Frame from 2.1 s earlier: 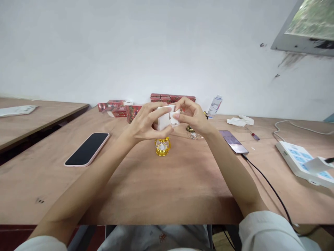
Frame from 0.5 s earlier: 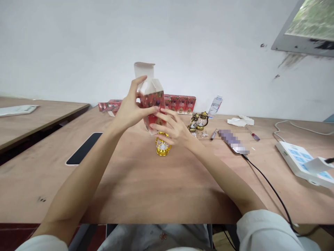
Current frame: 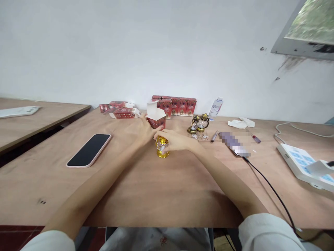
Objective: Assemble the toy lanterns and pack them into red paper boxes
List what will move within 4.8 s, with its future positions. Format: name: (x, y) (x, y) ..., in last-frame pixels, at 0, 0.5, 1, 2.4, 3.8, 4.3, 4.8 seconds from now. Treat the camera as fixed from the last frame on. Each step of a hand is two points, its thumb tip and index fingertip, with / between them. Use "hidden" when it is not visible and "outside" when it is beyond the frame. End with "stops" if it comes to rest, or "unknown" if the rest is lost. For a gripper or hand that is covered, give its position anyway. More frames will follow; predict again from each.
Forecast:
red paper box: (157, 121) (167, 135) (169, 135) (173, 139) (172, 138) (171, 132) (176, 120)
gold toy lantern: (163, 146) (171, 115) (177, 114) (173, 131) hidden hidden hidden
left hand: (163, 125)/(152, 114) (171, 139)/(161, 124) (173, 142)/(160, 123) (172, 145)/(164, 121) (172, 144)/(163, 121) unknown
right hand: (163, 153)/(154, 142) (174, 117)/(177, 96) (175, 112)/(182, 95) (174, 129)/(172, 129) (175, 126)/(166, 123) (170, 139)/(166, 118) (177, 123)/(174, 108)

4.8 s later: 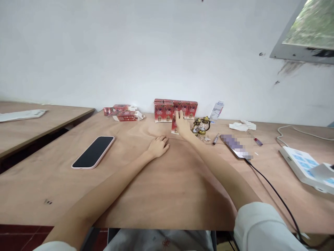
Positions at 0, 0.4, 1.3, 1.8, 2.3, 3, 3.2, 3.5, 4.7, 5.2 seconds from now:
red paper box: (177, 123) (176, 114) stops
black and gold toy lantern: (197, 126) (197, 126) (197, 126) (198, 125) (180, 128) (173, 141) (174, 141) (175, 142) (165, 137) (169, 141)
left hand: (168, 145)/(169, 140) (168, 145)/(169, 140) (168, 144)/(168, 140) (168, 144)/(168, 139) (166, 142)/(174, 130) (170, 145)/(169, 135) (171, 146)/(170, 137) (171, 146)/(170, 137) (167, 139)/(165, 132) (170, 144)/(168, 136)
right hand: (178, 127)/(175, 112) (179, 123)/(185, 112) (182, 132)/(184, 123) (189, 129)/(200, 123) (179, 133)/(184, 125) (187, 143)/(189, 135) (188, 143)/(191, 137) (186, 144)/(189, 137) (178, 152)/(178, 152) (175, 153)/(175, 154)

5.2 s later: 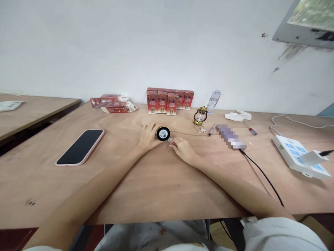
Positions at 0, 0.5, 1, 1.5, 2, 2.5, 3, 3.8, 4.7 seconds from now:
right hand: (170, 145)/(170, 146) (170, 144)/(167, 146) (169, 139)/(168, 137) (173, 144)/(171, 143) (170, 142)/(168, 142) (171, 144)/(169, 143) (172, 140)/(172, 138) (171, 138)/(171, 139) (175, 135)/(175, 133)

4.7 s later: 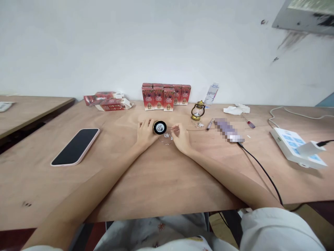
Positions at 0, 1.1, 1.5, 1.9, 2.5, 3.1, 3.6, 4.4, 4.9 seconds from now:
black and gold toy lantern: (159, 128) (160, 128) (160, 128) (163, 132) (164, 132) (164, 133) (163, 135) (161, 131) (161, 131)
small white battery cover: hidden hidden hidden hidden hidden hidden hidden (175, 128) (166, 131)
left hand: (162, 130)/(158, 122) (163, 131)/(159, 123) (162, 131)/(158, 123) (164, 133)/(163, 126) (165, 134)/(163, 126) (164, 132)/(163, 126) (165, 133)/(163, 128) (159, 132)/(160, 126) (161, 132)/(160, 126)
right hand: (171, 131)/(172, 129) (168, 136)/(167, 135) (169, 135)/(168, 139) (169, 133)/(168, 136) (167, 134)/(167, 135) (167, 133)/(170, 130) (164, 135)/(168, 131) (176, 129)/(174, 128) (171, 133)/(168, 129)

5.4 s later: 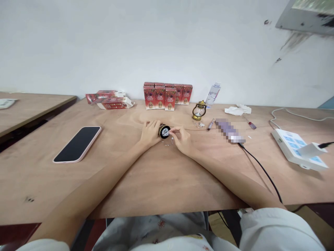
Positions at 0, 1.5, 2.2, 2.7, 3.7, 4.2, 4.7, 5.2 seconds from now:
right hand: (171, 132)/(171, 132) (170, 135)/(165, 133) (170, 135)/(167, 136) (171, 136)/(168, 137) (175, 138)/(169, 135) (173, 137)/(169, 138) (172, 139)/(169, 141) (169, 143)/(167, 146)

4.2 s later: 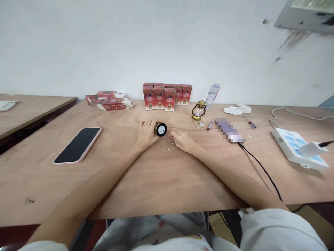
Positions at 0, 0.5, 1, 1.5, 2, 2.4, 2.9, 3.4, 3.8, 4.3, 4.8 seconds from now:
black and gold toy lantern: (160, 129) (160, 130) (163, 133) (164, 133) (164, 133) (164, 134) (164, 134) (164, 134) (165, 134) (161, 129) hidden
small white battery cover: (162, 130) (162, 131) (166, 135) (166, 134) (166, 135) (166, 136) (166, 136) (166, 136) (167, 136) (163, 129) hidden
left hand: (159, 131)/(159, 125) (160, 131)/(159, 126) (165, 133)/(164, 129) (165, 133)/(164, 128) (165, 133)/(164, 128) (165, 133)/(164, 128) (165, 133)/(164, 128) (166, 133)/(164, 128) (166, 133)/(165, 129) (161, 131)/(159, 124) unknown
right hand: (173, 138)/(169, 138) (171, 139)/(169, 141) (169, 144)/(167, 147) (169, 144)/(166, 146) (171, 142)/(167, 145) (172, 140)/(168, 143) (170, 141)/(167, 142) (170, 139)/(168, 140) (170, 139)/(168, 140) (167, 143)/(166, 141) (163, 145)/(160, 145)

